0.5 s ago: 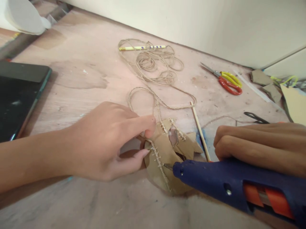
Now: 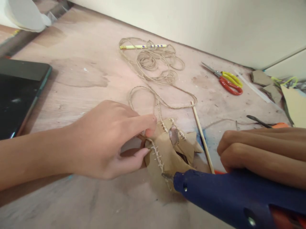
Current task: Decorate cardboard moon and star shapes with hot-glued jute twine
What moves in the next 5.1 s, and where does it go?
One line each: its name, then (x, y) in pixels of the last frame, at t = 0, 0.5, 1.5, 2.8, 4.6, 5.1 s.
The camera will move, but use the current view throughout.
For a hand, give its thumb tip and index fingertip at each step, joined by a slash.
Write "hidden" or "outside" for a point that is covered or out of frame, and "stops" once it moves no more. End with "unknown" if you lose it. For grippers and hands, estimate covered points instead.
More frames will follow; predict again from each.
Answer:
blue hot glue gun: hidden hidden hidden hidden (277, 121) outside
left hand: (142, 143)/(146, 144) (143, 143)/(148, 144) (142, 143)/(146, 144) (143, 144)/(149, 144) (142, 149)/(150, 155) (149, 178)/(153, 156)

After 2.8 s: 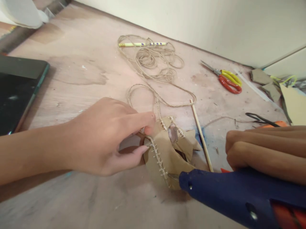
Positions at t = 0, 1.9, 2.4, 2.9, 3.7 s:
blue hot glue gun: (251, 197) (263, 121) (218, 220) (212, 215) (203, 209)
left hand: (141, 142)/(147, 142) (140, 147)/(148, 152) (147, 175)/(151, 153) (147, 166)/(157, 140) (157, 165)/(154, 138)
right hand: (221, 172)/(234, 180) (245, 114)/(240, 115) (214, 197)/(204, 198) unknown

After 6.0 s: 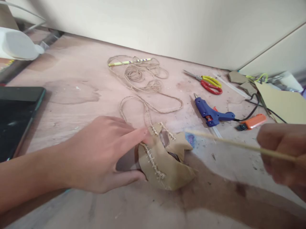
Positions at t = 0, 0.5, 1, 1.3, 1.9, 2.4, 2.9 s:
wooden stick: hidden (198, 155) (209, 158) (206, 159) (205, 161) (192, 153) hidden
left hand: (148, 167)/(148, 147) (151, 169)/(147, 148) stops

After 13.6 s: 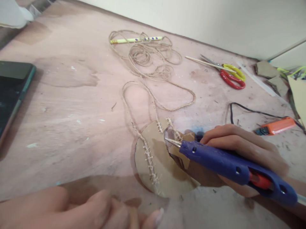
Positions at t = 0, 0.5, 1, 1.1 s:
blue hot glue gun: (232, 167) (244, 207) (229, 208) (230, 209)
right hand: (203, 162)/(199, 153) (205, 182)/(206, 182) (206, 181)/(208, 190) (202, 178)/(207, 191)

